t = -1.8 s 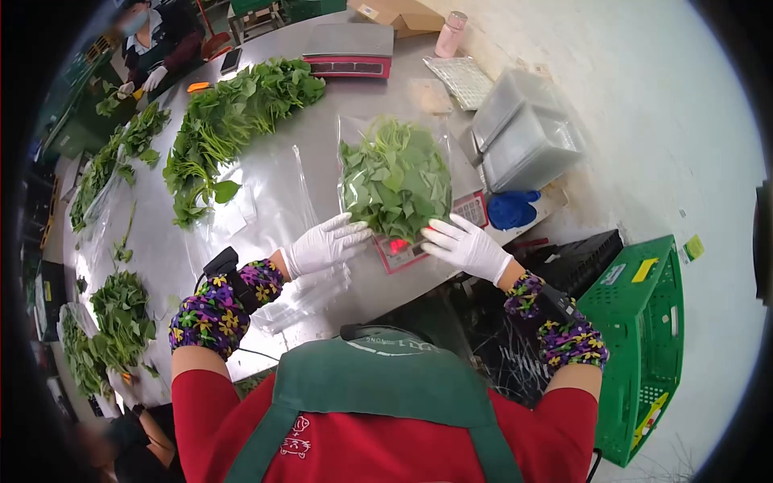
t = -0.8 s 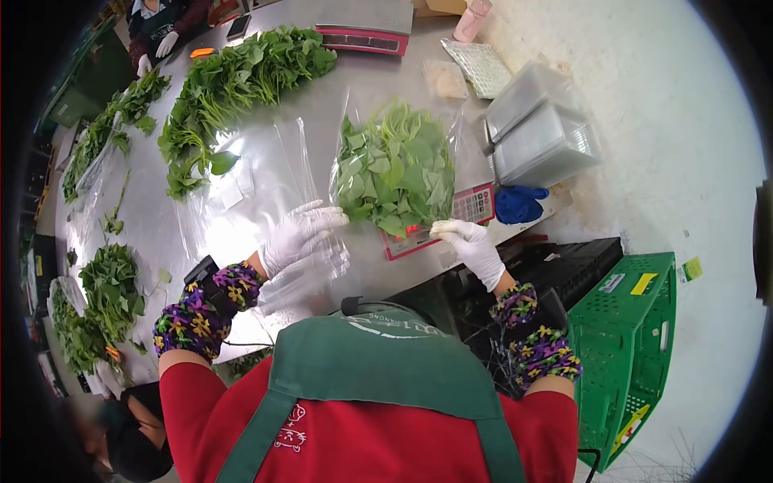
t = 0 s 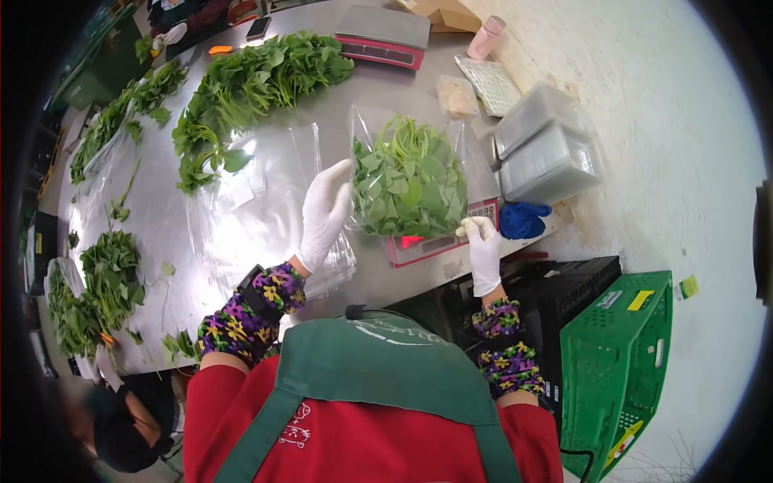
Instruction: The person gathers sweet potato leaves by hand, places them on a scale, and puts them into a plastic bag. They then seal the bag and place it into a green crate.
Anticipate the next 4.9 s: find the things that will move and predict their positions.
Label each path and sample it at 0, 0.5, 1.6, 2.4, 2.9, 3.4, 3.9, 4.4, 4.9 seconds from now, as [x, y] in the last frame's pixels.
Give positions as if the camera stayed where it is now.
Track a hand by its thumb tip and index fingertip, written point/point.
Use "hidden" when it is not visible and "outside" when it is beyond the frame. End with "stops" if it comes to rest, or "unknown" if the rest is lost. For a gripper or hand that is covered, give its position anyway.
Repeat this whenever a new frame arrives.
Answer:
clear plastic bag of sweet potato leaves: [408, 176] [424, 183] [423, 185] [427, 186] [420, 178] [415, 172] [415, 173] [415, 172] [420, 177]
left hand: [349, 190]/[347, 169] [404, 187]/[412, 166] [414, 258]/[432, 240] [426, 244]/[436, 237] [431, 239]/[442, 229] [441, 240]/[453, 225] [446, 248]/[458, 236] [440, 254]/[454, 238] [400, 168]/[405, 153]
right hand: [466, 222]/[463, 225] [486, 269]/[480, 263] [449, 295]/[447, 285] [456, 302]/[448, 289] [415, 218]/[425, 186] [410, 181]/[418, 156] [420, 172]/[418, 172] [417, 178]/[418, 168] [426, 175]/[419, 176]

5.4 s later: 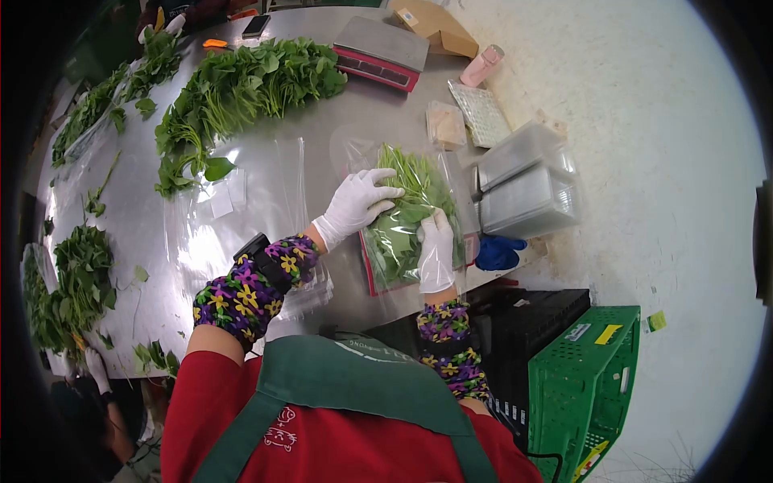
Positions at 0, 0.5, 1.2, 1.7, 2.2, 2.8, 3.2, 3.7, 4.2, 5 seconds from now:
left hand: [389, 204]/[398, 188] [398, 201]/[401, 195] [392, 197]/[395, 194] [389, 199]/[402, 173] [379, 253]/[373, 226] [360, 247]/[349, 237] [337, 243]/[364, 224] [359, 273]/[377, 263] [343, 218]/[348, 225] [354, 222]/[354, 228]
right hand: [424, 214]/[417, 209] [418, 217]/[416, 204] [419, 215]/[417, 203] [432, 282]/[425, 279] [479, 287]/[476, 279] [459, 297]/[454, 303] [471, 275]/[467, 255] [453, 268]/[444, 262] [452, 241]/[446, 246] [435, 254]/[464, 227]

